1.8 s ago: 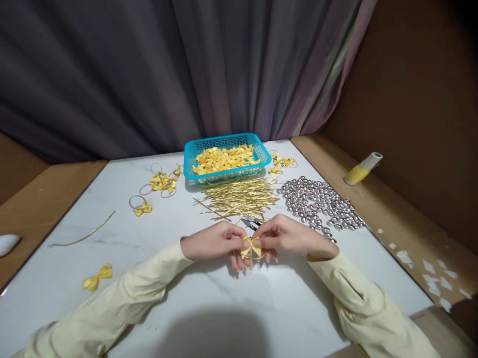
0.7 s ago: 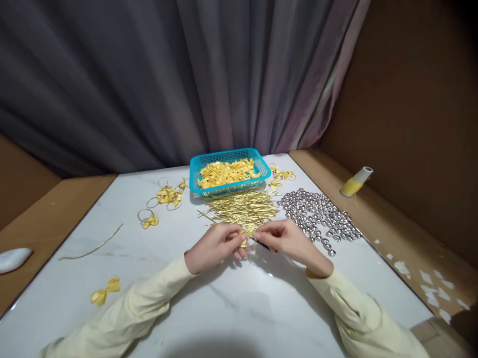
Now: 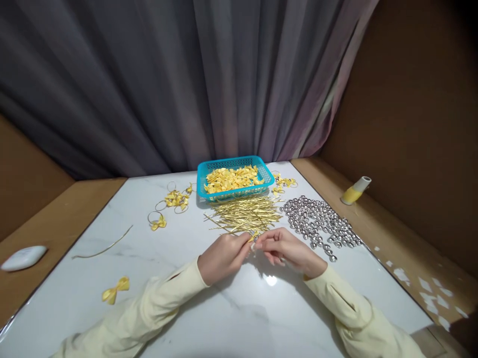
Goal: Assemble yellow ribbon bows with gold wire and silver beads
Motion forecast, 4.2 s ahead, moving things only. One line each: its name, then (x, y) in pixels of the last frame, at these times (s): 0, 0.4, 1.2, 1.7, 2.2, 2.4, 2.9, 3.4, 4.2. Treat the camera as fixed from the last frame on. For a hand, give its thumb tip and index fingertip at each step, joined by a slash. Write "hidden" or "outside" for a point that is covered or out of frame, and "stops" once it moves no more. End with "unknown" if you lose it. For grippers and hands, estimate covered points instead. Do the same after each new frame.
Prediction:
yellow ribbon bow with gold wire loop: (253, 239) (251, 248) (242, 299) (243, 306) (245, 308) (244, 308) (241, 296) (242, 305) (245, 296)
left hand: (250, 244)/(248, 254) (250, 251)/(247, 262) (244, 304)/(233, 321) (250, 308)/(235, 318) (251, 311)/(242, 319) (250, 309)/(241, 317) (247, 298)/(236, 309) (247, 306)/(240, 312) (248, 301)/(246, 307)
right hand: (256, 245)/(255, 251) (261, 268)/(267, 268) (260, 274)/(266, 272) (268, 274)/(256, 277) (269, 283)/(267, 287) (272, 307)/(276, 315) (257, 303)/(255, 306) (252, 283)/(247, 286) (256, 287)/(258, 289)

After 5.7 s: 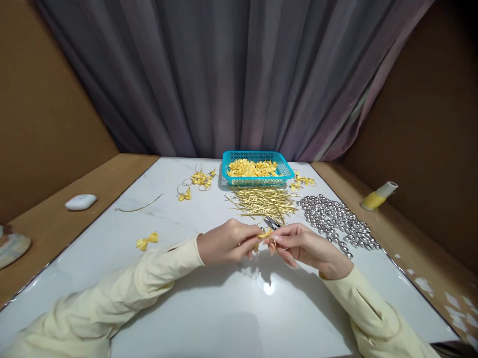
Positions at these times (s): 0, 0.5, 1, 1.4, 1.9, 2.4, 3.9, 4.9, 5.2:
yellow ribbon bow with gold wire loop: (264, 236) (262, 220) (261, 215) (261, 214) (255, 207) (244, 203) (254, 213) stops
left hand: (260, 240)/(264, 249) (261, 226)/(263, 234) (261, 217)/(261, 226) (261, 215)/(259, 225) (253, 211)/(250, 214) (240, 206)/(238, 207) (254, 214)/(252, 222) stops
right hand: (274, 239)/(268, 248) (276, 231)/(268, 233) (273, 234)/(271, 231) (276, 231)/(274, 227) (274, 226)/(268, 211) (266, 206)/(264, 205) (269, 222)/(266, 217) stops

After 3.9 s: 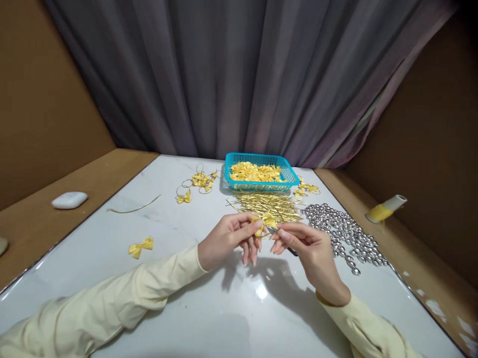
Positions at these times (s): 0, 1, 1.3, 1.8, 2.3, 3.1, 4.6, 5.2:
yellow ribbon bow with gold wire loop: (264, 224) (265, 225) (265, 224) (265, 225) (265, 224) (266, 224) (268, 228) (271, 233)
left hand: (266, 225)/(262, 234) (266, 228)/(265, 237) (265, 226)/(264, 237) (265, 226)/(264, 238) (267, 226)/(264, 237) (267, 227)/(264, 237) (269, 230)/(267, 241) (271, 234)/(270, 245)
right hand: (281, 235)/(278, 228) (282, 237)/(278, 230) (283, 237)/(279, 228) (285, 237)/(281, 229) (286, 238)/(281, 229) (286, 237)/(280, 230) (285, 237)/(280, 235) (285, 239)/(281, 239)

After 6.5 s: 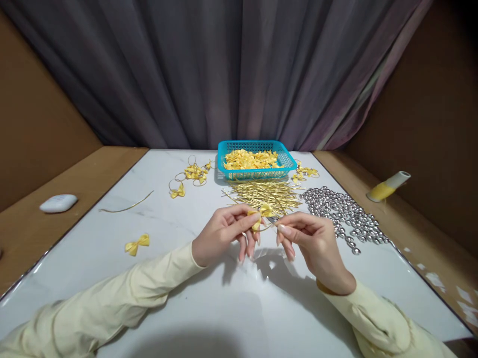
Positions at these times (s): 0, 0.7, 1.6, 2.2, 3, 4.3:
yellow ribbon bow with gold wire loop: (261, 214) (258, 204) (260, 215) (261, 217) stops
left hand: (261, 218)/(261, 228) (256, 208)/(258, 216) (260, 216)/(259, 226) stops
right hand: (281, 229)/(278, 228) (272, 235)/(271, 228) (280, 229)/(276, 223) (278, 231)/(272, 227) stops

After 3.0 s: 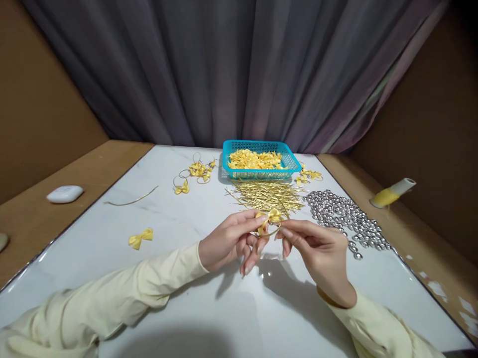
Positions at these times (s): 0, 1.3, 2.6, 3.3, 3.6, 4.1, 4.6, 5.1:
left hand: (265, 219)/(266, 230) (265, 218)/(264, 229) (273, 227)/(269, 243) (274, 230)/(271, 245) (273, 229)/(272, 244) (274, 230)/(272, 245) (275, 230)/(272, 246) (270, 224)/(266, 241)
right hand: (285, 233)/(279, 230) (285, 233)/(278, 230) (285, 235)/(279, 237) (278, 235)/(276, 232) (277, 235)/(275, 233) (278, 235)/(274, 238) (280, 232)/(276, 237) (289, 223)/(284, 215)

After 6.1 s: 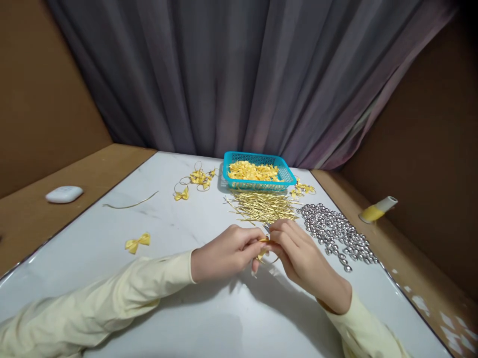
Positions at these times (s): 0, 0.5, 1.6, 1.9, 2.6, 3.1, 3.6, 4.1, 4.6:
yellow ribbon bow with gold wire loop: (264, 245) (267, 248) (265, 236) (263, 231) (260, 225) stops
left hand: (270, 245)/(263, 264) (272, 246)/(262, 258) (267, 233)/(260, 248) (265, 226)/(258, 243) (262, 224)/(256, 242) (264, 226)/(258, 244) (267, 225)/(260, 240) (267, 226)/(262, 240) (266, 225)/(266, 239)
right hand: (272, 246)/(267, 249) (281, 248)/(273, 256) (288, 232)/(280, 245) (284, 220)/(279, 231) (280, 220)/(284, 234) (285, 218)/(287, 231) (288, 218)/(288, 231) (286, 218)/(288, 234) (286, 219)/(282, 229)

